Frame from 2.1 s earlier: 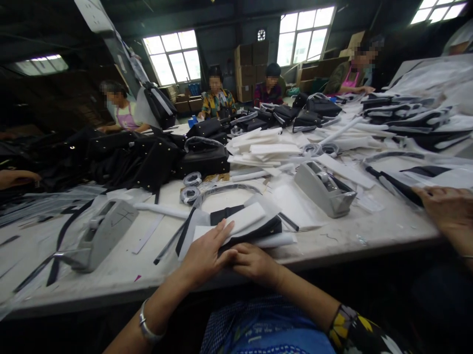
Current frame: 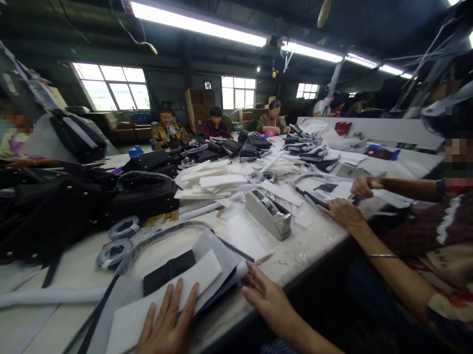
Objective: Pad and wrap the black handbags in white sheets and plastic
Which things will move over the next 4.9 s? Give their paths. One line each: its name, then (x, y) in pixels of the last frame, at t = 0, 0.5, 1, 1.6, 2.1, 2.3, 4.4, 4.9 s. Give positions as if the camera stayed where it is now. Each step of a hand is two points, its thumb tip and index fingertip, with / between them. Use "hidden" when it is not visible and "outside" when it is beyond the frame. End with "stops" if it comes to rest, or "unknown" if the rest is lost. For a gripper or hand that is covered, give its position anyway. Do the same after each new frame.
black handbag with white foam padding: (168, 294) (168, 295) (165, 288) (154, 287) (151, 283) (147, 287) (171, 282) (176, 287)
translucent white wrapping strip: hidden hidden hidden (248, 239) (248, 239) (247, 239) outside outside
right hand: (246, 288)/(243, 261) (225, 269)/(222, 264) (230, 258)/(225, 257) (262, 231)/(260, 234) (250, 236)/(243, 227) (252, 230)/(249, 227) (228, 215)/(224, 213) (197, 234)/(199, 227)

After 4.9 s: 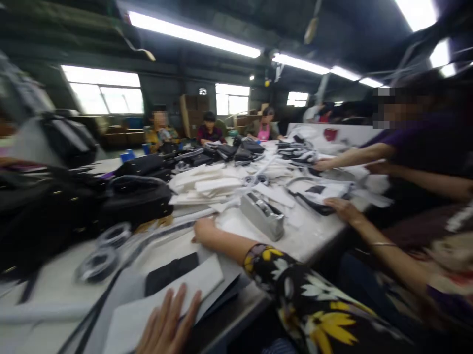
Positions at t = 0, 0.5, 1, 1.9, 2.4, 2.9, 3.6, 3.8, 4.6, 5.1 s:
translucent white wrapping strip: outside outside (205, 239) (224, 290) (223, 298) (224, 303) (217, 275) (215, 278) (216, 276) (215, 272)
left hand: (177, 324)/(202, 296) (174, 329)/(199, 298) (180, 324)/(199, 294) (196, 320)/(213, 291) (195, 319)/(211, 291) (195, 320)/(212, 293) (204, 336)/(210, 289) (212, 318)/(212, 288) (207, 309)/(211, 290) (203, 310)/(211, 290)

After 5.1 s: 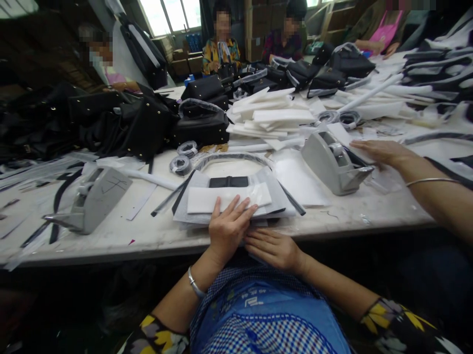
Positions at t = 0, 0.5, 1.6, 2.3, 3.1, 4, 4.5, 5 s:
translucent white wrapping strip: (259, 199) (262, 237) (260, 201) (257, 195) (257, 200) stops
right hand: (256, 252)/(247, 249) (270, 273)/(253, 266) (259, 196)/(249, 194) (253, 191)/(249, 175) (253, 191)/(251, 193) (251, 188)/(253, 194) (250, 187)/(255, 194) (251, 189)/(251, 193)

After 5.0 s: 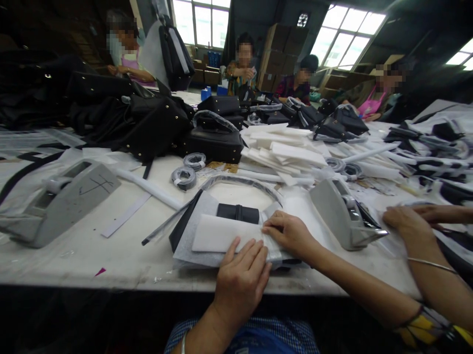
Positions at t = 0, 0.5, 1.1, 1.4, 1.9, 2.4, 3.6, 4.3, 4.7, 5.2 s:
piece of clear tape: hidden hidden hidden (365, 221) (402, 228) (386, 259) (268, 237) (265, 230) (262, 222) (264, 221)
left hand: (268, 263)/(271, 250) (268, 262)/(273, 246) (271, 264)/(277, 246) (271, 264)/(278, 247) (270, 264)/(277, 247) (271, 264)/(276, 247) (269, 265)/(273, 256) (269, 265)/(276, 258) stops
right hand: (264, 228)/(263, 231) (266, 226)/(267, 226) (370, 204)/(369, 205) (360, 204)/(355, 205) (404, 213)/(394, 224) (390, 255)/(381, 257) (270, 240)/(269, 235) (262, 233)/(264, 215) (260, 219)/(260, 212) (262, 212)/(258, 215)

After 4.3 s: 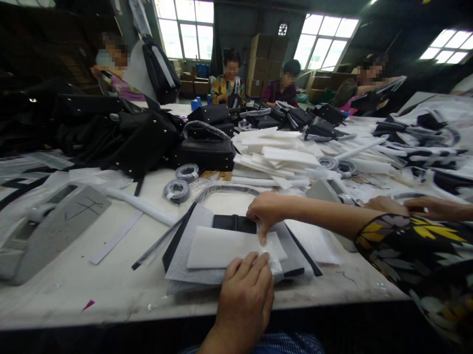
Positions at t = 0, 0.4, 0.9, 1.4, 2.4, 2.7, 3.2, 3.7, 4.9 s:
black handbag with white foam padding: (234, 246) (234, 246) (234, 246) (234, 246) (237, 242) (238, 237) (238, 226) (243, 223) (243, 226)
translucent white wrapping strip: (273, 256) (272, 254) (273, 260) (271, 260) (268, 249) (267, 237) (262, 217) stops
translucent white wrapping strip: hidden hidden hidden hidden hidden hidden (321, 241) hidden outside
piece of clear tape: (263, 239) (260, 229) (262, 228) hidden hidden hidden hidden hidden hidden
left hand: (269, 278)/(275, 269) (270, 278)/(276, 268) (271, 280)/(277, 269) (270, 283)/(275, 267) (205, 272)/(224, 251) (207, 269)/(225, 246) (209, 259)/(217, 240) stops
right hand: (260, 243)/(261, 222) (257, 227)/(258, 219) (258, 220)/(255, 223) (266, 260)/(255, 239) (268, 300)/(271, 292) (232, 290)/(226, 259) (270, 262)/(258, 245) unknown

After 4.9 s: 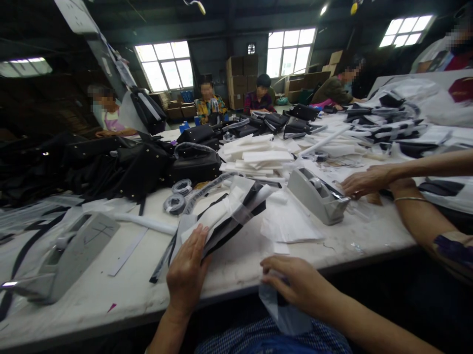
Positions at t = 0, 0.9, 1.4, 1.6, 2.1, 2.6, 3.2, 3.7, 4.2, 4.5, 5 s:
black handbag with white foam padding: (220, 214) (220, 216) (238, 239) (245, 233) stops
translucent white wrapping strip: (239, 209) (236, 210) (263, 234) (263, 233) (265, 229) stops
translucent white wrapping strip: (282, 303) (236, 296) (218, 212) (212, 208) (206, 202) (198, 183) (228, 261) (223, 241) (215, 231) (201, 213) (211, 245)
left hand: (204, 250)/(206, 229) (203, 249)/(204, 231) (235, 268)/(245, 254) (237, 267)/(246, 254) (239, 257)/(248, 245) (249, 258)/(257, 246) stops
right hand: (265, 272)/(261, 267) (221, 276)/(214, 264) (223, 211)/(224, 212) (211, 206)/(215, 203) (202, 201)/(203, 201) (199, 196)/(199, 194) (241, 248)/(223, 249) (231, 238)/(223, 233) (219, 222)/(218, 222) (213, 207)/(206, 205) (219, 236)/(218, 238)

